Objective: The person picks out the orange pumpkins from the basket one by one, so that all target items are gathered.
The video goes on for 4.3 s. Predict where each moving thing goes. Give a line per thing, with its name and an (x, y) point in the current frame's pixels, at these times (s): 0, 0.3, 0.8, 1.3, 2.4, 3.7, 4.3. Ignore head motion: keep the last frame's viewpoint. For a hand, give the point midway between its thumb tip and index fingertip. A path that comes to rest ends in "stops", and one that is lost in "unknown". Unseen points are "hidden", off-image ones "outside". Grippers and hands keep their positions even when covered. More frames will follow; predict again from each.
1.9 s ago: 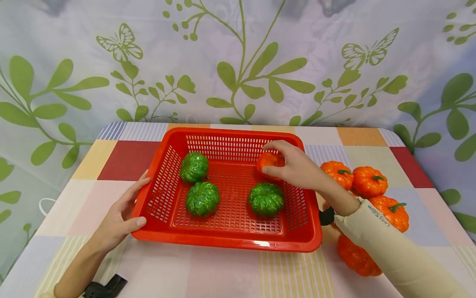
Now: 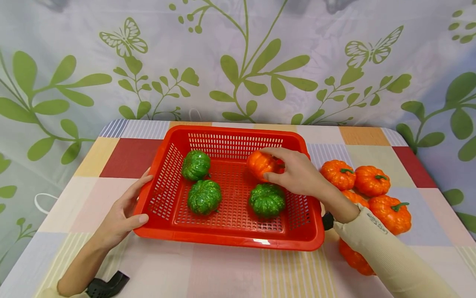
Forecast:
orange pumpkin: (263, 166) (262, 166) (262, 166) (263, 165) (281, 178) (323, 196) (340, 208)
right hand: (265, 163) (267, 161) (267, 165) (269, 161) (289, 171) (327, 187) (342, 200)

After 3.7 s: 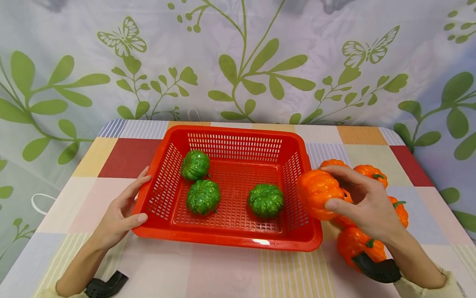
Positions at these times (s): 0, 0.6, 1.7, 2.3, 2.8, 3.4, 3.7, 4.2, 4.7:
orange pumpkin: (321, 195) (338, 207) (380, 217) (405, 231) (417, 243) (410, 256) (408, 256) stops
right hand: (325, 186) (340, 198) (373, 212) (396, 224) (407, 237) (400, 250) (398, 251) (403, 252) (401, 248)

